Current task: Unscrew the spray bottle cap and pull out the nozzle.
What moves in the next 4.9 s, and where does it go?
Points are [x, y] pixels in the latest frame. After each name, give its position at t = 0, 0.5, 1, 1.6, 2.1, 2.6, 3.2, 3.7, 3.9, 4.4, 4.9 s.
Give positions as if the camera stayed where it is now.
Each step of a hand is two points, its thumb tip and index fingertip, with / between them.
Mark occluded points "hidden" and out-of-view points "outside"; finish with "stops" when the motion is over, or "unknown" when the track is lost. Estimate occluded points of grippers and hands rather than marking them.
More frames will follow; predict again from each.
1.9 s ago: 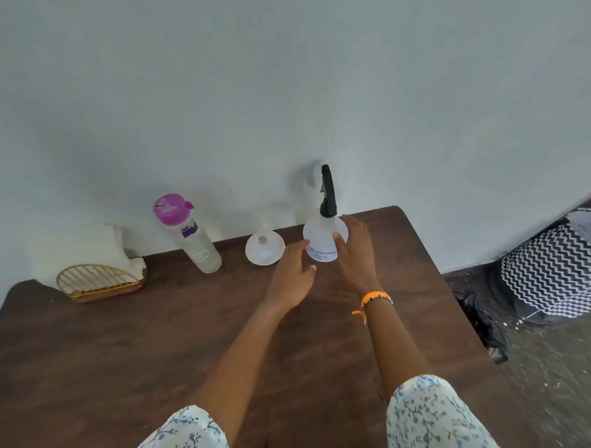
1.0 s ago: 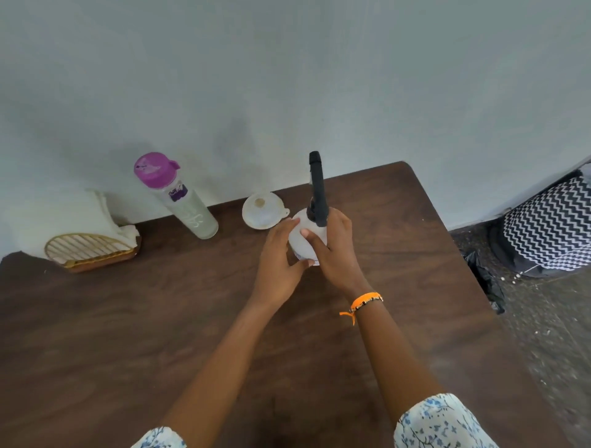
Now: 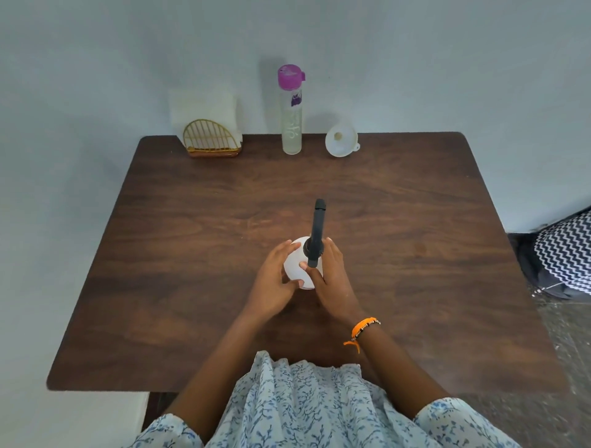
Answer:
white spray bottle body: [304, 263] [302, 274] [304, 276] [307, 280] [308, 279] [309, 277] [307, 278] [308, 276] [308, 278] [310, 275] [310, 273]
black spray nozzle with tube: [316, 235] [310, 243] [309, 243] [310, 243] [306, 246] [304, 247] [301, 254] [312, 270] [308, 269] [316, 212] [350, 154]
left hand: [303, 283]/[301, 241] [304, 288]/[294, 253] [305, 290]/[295, 253] [310, 267]/[308, 258] [313, 269]/[309, 253] [312, 268]/[309, 251] [310, 269]/[306, 258] [307, 272]/[307, 260] [311, 270]/[310, 259] [316, 271]/[305, 252] [317, 272]/[306, 252]
right hand: [304, 261]/[305, 243] [300, 272]/[300, 252] [299, 277]/[309, 245] [289, 260]/[311, 251] [299, 265]/[303, 252] [307, 267]/[315, 240] [294, 268]/[311, 236] [303, 275]/[302, 244] [302, 271]/[302, 248] [304, 235]/[316, 211] [330, 187]/[346, 162]

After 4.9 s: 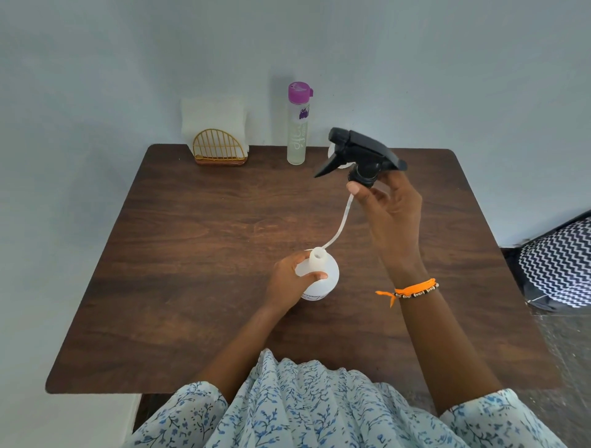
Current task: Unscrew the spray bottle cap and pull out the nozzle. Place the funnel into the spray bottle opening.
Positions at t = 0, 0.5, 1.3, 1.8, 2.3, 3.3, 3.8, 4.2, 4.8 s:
black spray nozzle with tube: [364, 156] [380, 172] [357, 241] stops
white plastic funnel: [336, 157] [336, 157] [336, 157] [336, 157] [336, 157] [340, 158] [338, 168] [346, 199] [328, 233]
left hand: [325, 272]/[313, 254] [324, 271]/[312, 253] [323, 274]/[311, 250] [323, 275]/[312, 250] [295, 219]/[303, 218] [321, 166]/[330, 165] [321, 186]/[331, 184] [315, 224]/[329, 225] [296, 249]/[305, 246]
right hand: [347, 184]/[361, 163] [377, 192]/[377, 190] [359, 248]/[367, 244] [362, 251]/[368, 246] [359, 223]/[356, 219] [354, 158]/[351, 158] [351, 176]/[344, 176] [362, 204]/[354, 200] [351, 231]/[344, 232]

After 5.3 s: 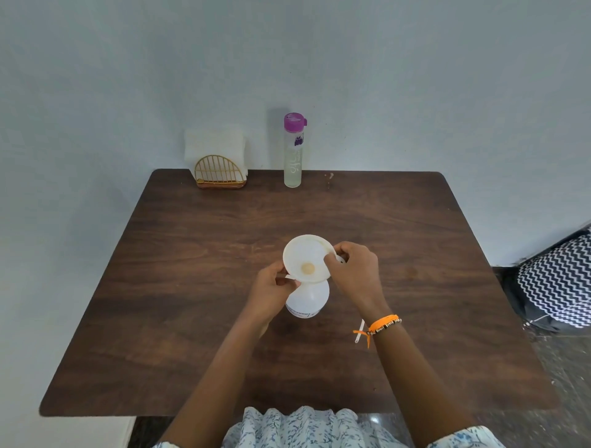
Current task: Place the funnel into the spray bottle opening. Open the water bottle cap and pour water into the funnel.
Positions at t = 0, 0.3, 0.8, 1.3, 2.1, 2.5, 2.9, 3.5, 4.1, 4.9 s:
clear water bottle: [294, 158] [294, 158] [294, 158] [294, 158] [302, 165] [292, 144] [277, 166] [294, 90] [309, 90] [295, 85]
purple bottle cap: [295, 122] [295, 122] [295, 122] [295, 122] [309, 114] [314, 89] [294, 85] outside outside outside
left hand: [298, 279]/[301, 258] [294, 279]/[299, 258] [283, 219]/[292, 212] [280, 163]/[286, 157] [300, 176]/[289, 147] [307, 164]/[289, 136] [294, 177]/[274, 150] [320, 100]/[293, 78] [329, 107]/[325, 80] [323, 100]/[303, 73]
right hand: [329, 254]/[327, 260] [327, 244]/[324, 253] [320, 190]/[314, 196] [291, 156]/[308, 140] [290, 144]/[306, 134] [308, 79]/[327, 75] [273, 74]/[312, 92] outside outside outside

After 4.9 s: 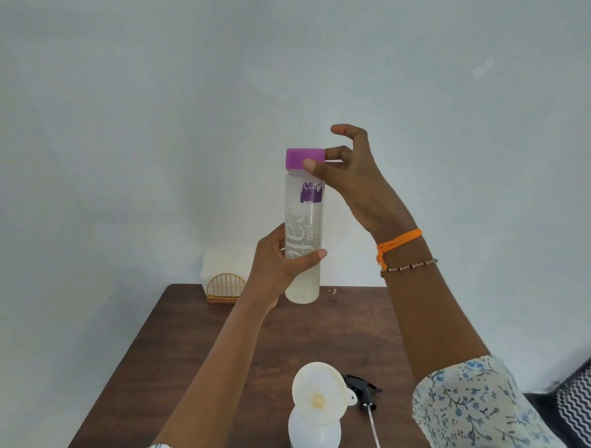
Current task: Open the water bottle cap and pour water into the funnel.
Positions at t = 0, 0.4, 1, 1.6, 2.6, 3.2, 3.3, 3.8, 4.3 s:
clear water bottle: [304, 233] [308, 227] [310, 229] [311, 233] [313, 233] [318, 247] [318, 253] [322, 273] [325, 283]
purple bottle cap: [305, 159] [310, 151] [317, 155] [320, 161] [338, 146] [365, 255] [370, 293] [391, 406] [388, 429]
left hand: [327, 251]/[311, 231] [328, 244]/[313, 223] [329, 243]/[312, 221] [330, 248]/[312, 225] [331, 251]/[311, 227] [339, 273]/[318, 242] [338, 281]/[321, 251] [341, 305]/[327, 273] [350, 319]/[332, 284]
right hand: [307, 163]/[329, 133] [317, 160]/[330, 129] [306, 160]/[330, 132] [298, 167]/[332, 137] [340, 148]/[330, 142] [363, 254]/[361, 242] [367, 290]/[366, 278] [386, 416]/[395, 397] [377, 350]/[389, 342]

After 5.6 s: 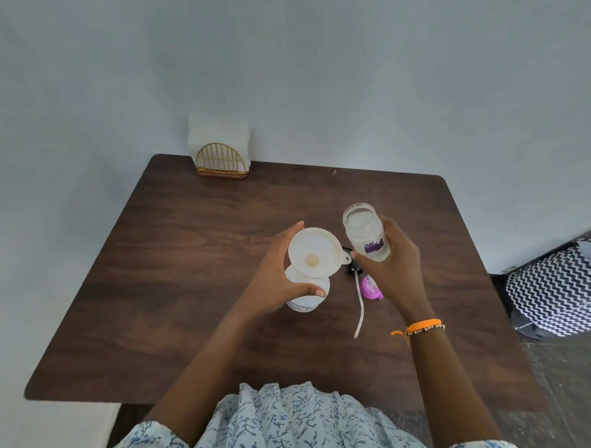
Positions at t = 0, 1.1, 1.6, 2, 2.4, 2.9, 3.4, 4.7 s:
clear water bottle: [368, 236] [380, 238] [382, 234] stops
left hand: [326, 290]/[304, 224] [325, 279]/[307, 226] stops
right hand: [350, 251]/[366, 218] [359, 250]/[353, 219] [358, 247]/[352, 218] stops

